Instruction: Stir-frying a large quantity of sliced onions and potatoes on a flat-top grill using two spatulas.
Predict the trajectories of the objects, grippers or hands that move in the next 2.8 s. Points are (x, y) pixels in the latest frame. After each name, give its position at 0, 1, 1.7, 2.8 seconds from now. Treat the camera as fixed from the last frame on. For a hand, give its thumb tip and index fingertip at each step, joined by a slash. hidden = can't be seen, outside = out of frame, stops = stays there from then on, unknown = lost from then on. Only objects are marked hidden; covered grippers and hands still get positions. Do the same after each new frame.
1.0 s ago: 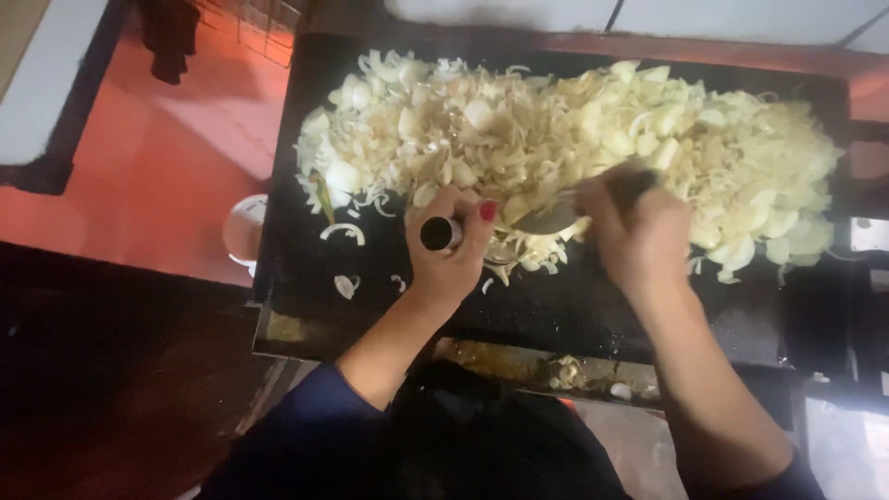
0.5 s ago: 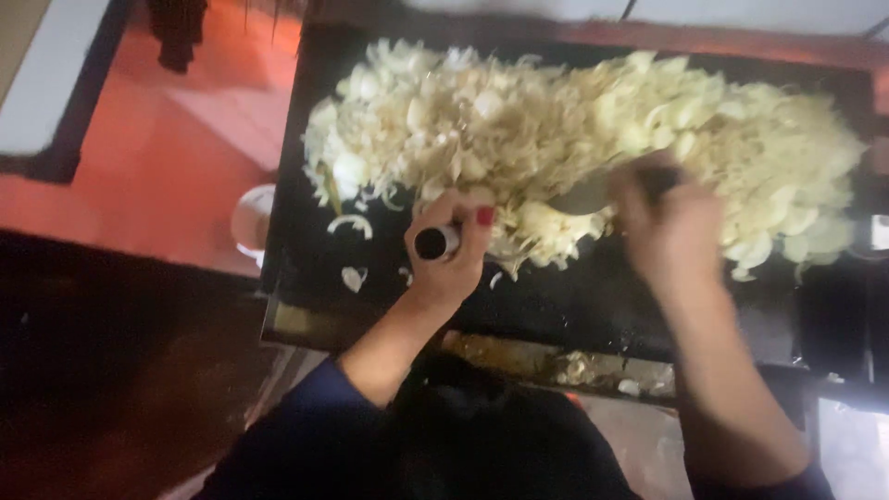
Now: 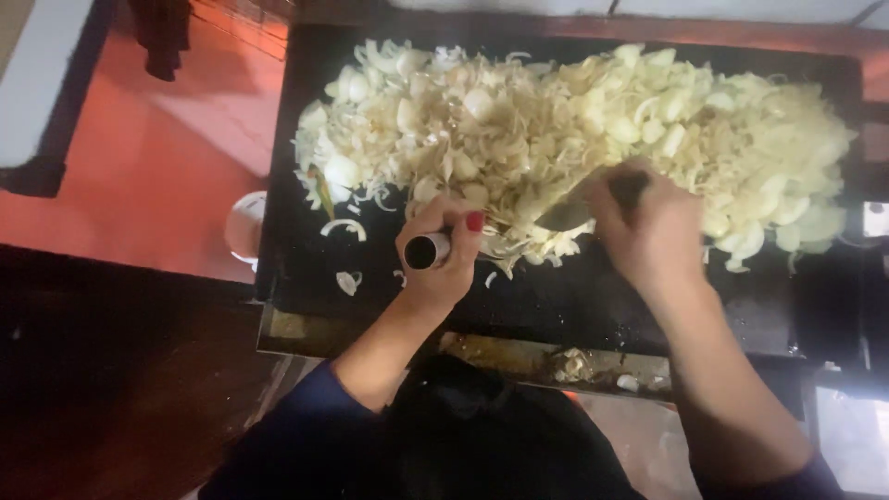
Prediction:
steel spatula with tubular metal handle: (465, 247) (438, 161) (413, 195) (403, 224)
flat spatula with dark wooden handle: (583, 206) (647, 306) (682, 315) (657, 294)
left hand: (473, 222)/(477, 223) (434, 83)/(436, 113) (396, 126)/(378, 147) (300, 233)/(319, 236)
right hand: (593, 187)/(603, 187) (671, 311)/(667, 309) (719, 334)/(720, 342) (629, 381)/(662, 333)

